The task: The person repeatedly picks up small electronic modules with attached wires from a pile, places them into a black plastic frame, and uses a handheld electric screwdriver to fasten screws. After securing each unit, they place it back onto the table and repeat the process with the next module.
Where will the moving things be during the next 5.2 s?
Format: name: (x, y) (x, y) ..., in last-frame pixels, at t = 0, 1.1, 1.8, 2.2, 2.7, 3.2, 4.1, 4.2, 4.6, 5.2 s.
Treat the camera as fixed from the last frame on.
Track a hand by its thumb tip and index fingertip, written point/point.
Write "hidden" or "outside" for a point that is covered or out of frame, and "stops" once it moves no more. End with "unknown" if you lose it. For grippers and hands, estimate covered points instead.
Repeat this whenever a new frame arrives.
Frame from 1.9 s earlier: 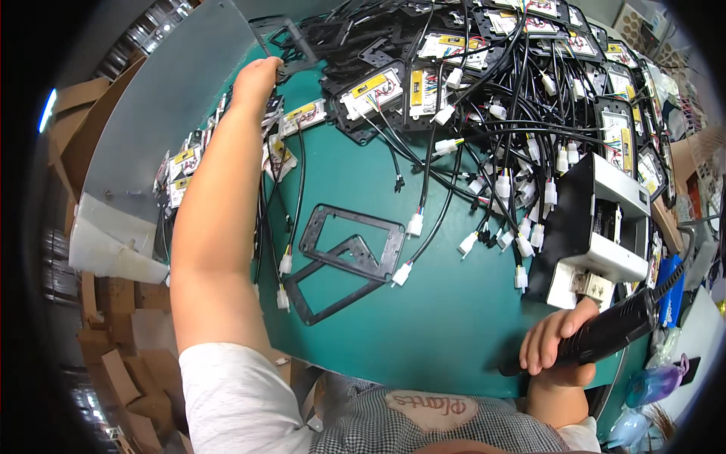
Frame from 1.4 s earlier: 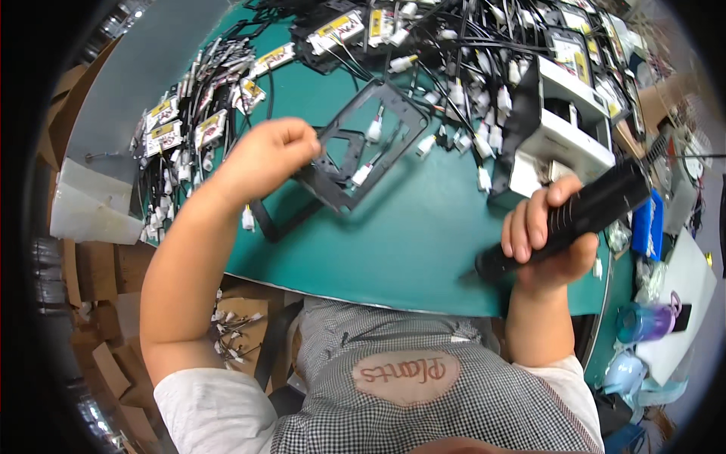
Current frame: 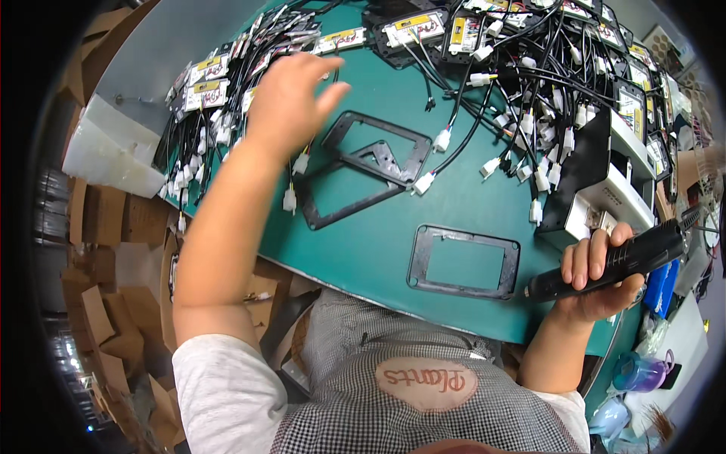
black electric screwdriver: (613, 262) (617, 261) (627, 262) (625, 264) (688, 276) (669, 154) (674, 289) (674, 290) (675, 294) (632, 289)
wired module with yellow label: (340, 40) outside (480, 271) (477, 264) stops
left hand: (343, 92)/(339, 63) outside (456, 297)/(483, 264) (460, 281)/(480, 257) stops
right hand: (644, 285)/(617, 235) (637, 287)/(610, 237) (662, 280)/(646, 226) (663, 279)/(645, 229) (708, 260)/(699, 243) (647, 156)/(646, 152) (685, 315)/(688, 252) unknown

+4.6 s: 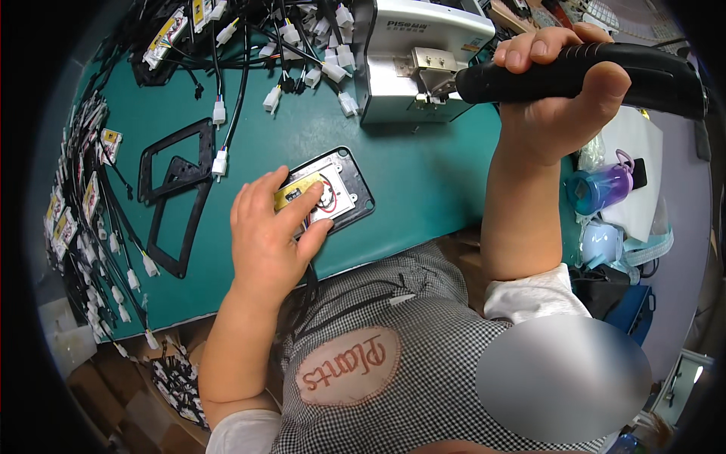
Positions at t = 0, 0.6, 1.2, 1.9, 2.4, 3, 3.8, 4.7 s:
black electric screwdriver: (579, 77) (486, 93) (410, 77) (580, 58) (535, 66) (434, 120) (567, 59) (425, 165)
black plastic frame: (321, 194) (320, 195) (316, 198) (325, 194) (324, 196) (319, 195) (327, 196) (307, 207)
wired module with yellow label: (318, 193) (318, 194) (315, 198) (321, 196) (319, 197) (317, 197) (320, 197) (307, 206)
left hand: (317, 225)/(313, 189) (321, 224)/(316, 188) (324, 227)/(317, 190) (320, 227)/(317, 191) (319, 228)/(316, 191) (321, 224)/(319, 189) (319, 229)/(317, 191) (284, 244)/(278, 195)
right hand: (637, 109)/(579, 32) (609, 150)/(490, 29) (323, 188)/(324, 85) (643, 73)/(579, 13) (617, 76)/(517, 9) (429, 168)/(375, 87) (660, 68)/(586, 1) (614, 214)/(420, 58)

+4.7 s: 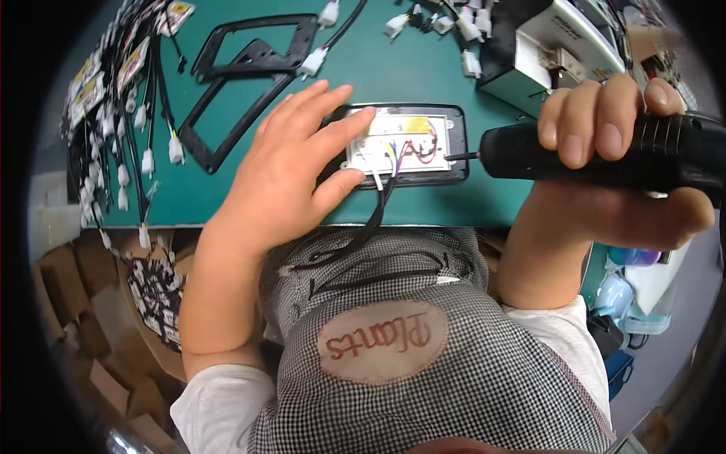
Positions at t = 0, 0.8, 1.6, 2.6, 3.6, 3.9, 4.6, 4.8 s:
black electric screwdriver: (601, 152) (425, 109) (561, 147) (467, 162) (463, 122) (642, 128) (605, 93) (605, 96)
black plastic frame: (399, 144) (370, 135) (372, 144) (383, 135) (382, 132) (396, 143) (393, 148) (322, 102)
wired module with yellow label: (398, 143) (372, 134) (372, 144) (381, 132) (380, 131) (397, 143) (392, 149) (316, 102)
left hand: (353, 175)/(371, 119) (350, 175)/(353, 114) (363, 181)/(371, 179) (349, 175)/(347, 132) (359, 175)/(352, 137) (353, 179)/(348, 136) (351, 196)/(372, 118) (264, 169)/(266, 67)
right hand: (699, 254)/(660, 82) (526, 188)/(396, 43) (697, 271)/(641, 76) (565, 280)/(443, 59) (445, 162)/(415, 54) (711, 190)/(665, 62) (664, 118)/(601, 46) (662, 120)/(599, 50)

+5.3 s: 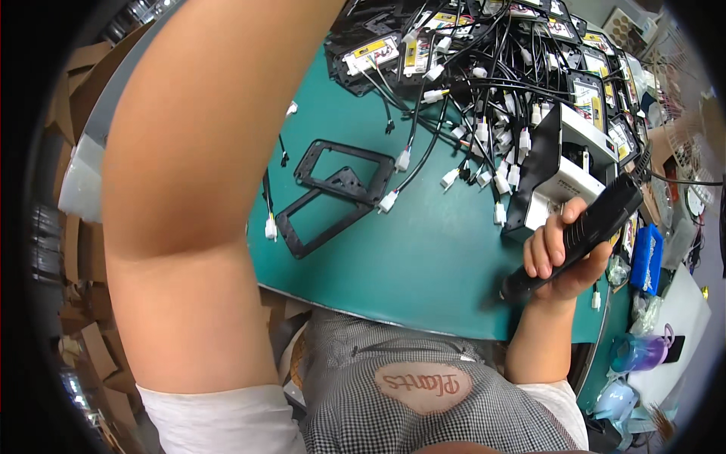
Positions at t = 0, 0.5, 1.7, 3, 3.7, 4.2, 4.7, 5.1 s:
black electric screwdriver: (576, 238) (572, 242) (570, 239) (577, 241) (572, 245) (602, 241) (600, 245) (596, 242)
black plastic frame: (460, 90) outside stops
wired module with yellow label: (459, 87) outside stops
black plastic frame: hidden (365, 32) (305, 55) (431, 236) (433, 263) stops
left hand: outside (360, 40)/(353, 31) (264, 54)/(277, 59) (400, 272)/(417, 254) (401, 262)/(409, 238) (561, 187)/(588, 127) (600, 211)/(610, 153) (596, 200)/(610, 154)
right hand: (614, 249)/(568, 212) (601, 267)/(563, 233) (609, 248)/(566, 207) (630, 240)/(590, 197) (622, 253)/(579, 207) (626, 272)/(592, 220) (628, 268)/(591, 228) (619, 266)/(586, 223)

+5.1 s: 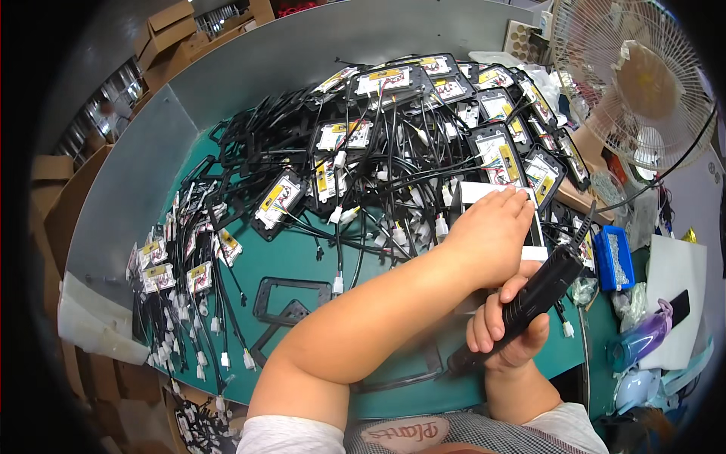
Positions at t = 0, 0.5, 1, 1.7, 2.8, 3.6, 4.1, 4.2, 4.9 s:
black electric screwdriver: (522, 309) (520, 309) (511, 304) (544, 385) outside (532, 377) (587, 337) (586, 335) (542, 344)
left hand: (526, 253)/(528, 202) (533, 255)/(529, 208) (454, 282)/(452, 223) (119, 298)/(115, 274) (379, 430)/(382, 405) (380, 394)/(380, 379) (377, 390)/(378, 382) stops
right hand: (553, 321)/(508, 295) (544, 323)/(502, 294) (523, 318)/(499, 277) (562, 401)/(547, 337) outside/(437, 453) (548, 388)/(556, 332) (616, 356)/(616, 294) (613, 350)/(611, 291) (582, 354)/(550, 307)

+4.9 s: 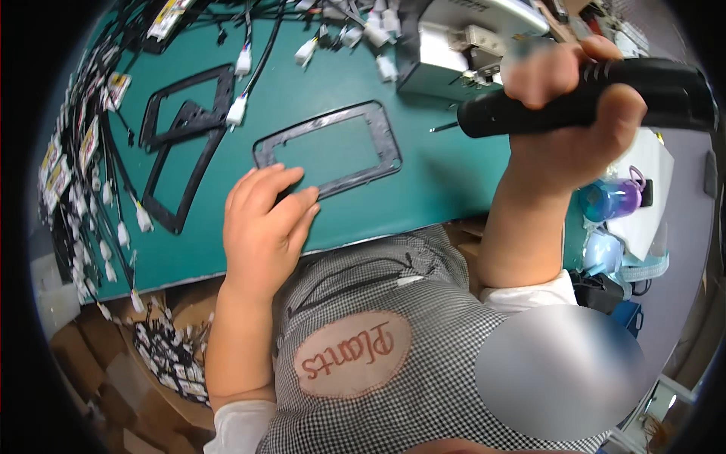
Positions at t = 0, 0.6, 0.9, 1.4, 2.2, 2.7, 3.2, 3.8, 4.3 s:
black electric screwdriver: (584, 100) (525, 104) (518, 71) (520, 67) (550, 69) (555, 67) (508, 43) (448, 51) (507, 62)
black plastic frame: (328, 151) (321, 157) (321, 157) (321, 157) (321, 157) (338, 150) (344, 150) (338, 150) (349, 149)
wired module with yellow label: (90, 142) (90, 142) (90, 142) (96, 140) hidden (340, 146) (336, 151) (342, 150) (351, 147)
left hand: (307, 208)/(306, 195) (307, 213)/(302, 193) (166, 184)/(153, 163) (96, 161)/(86, 122) unknown
right hand: (647, 126)/(596, 44) (632, 151)/(553, 26) (616, 108)/(527, 2) (592, 87)/(525, 14) (632, 100)/(576, 17) (636, 97)/(578, 15) (527, 44)/outside (374, 79)/(392, 46) (509, 85)/(484, 23)

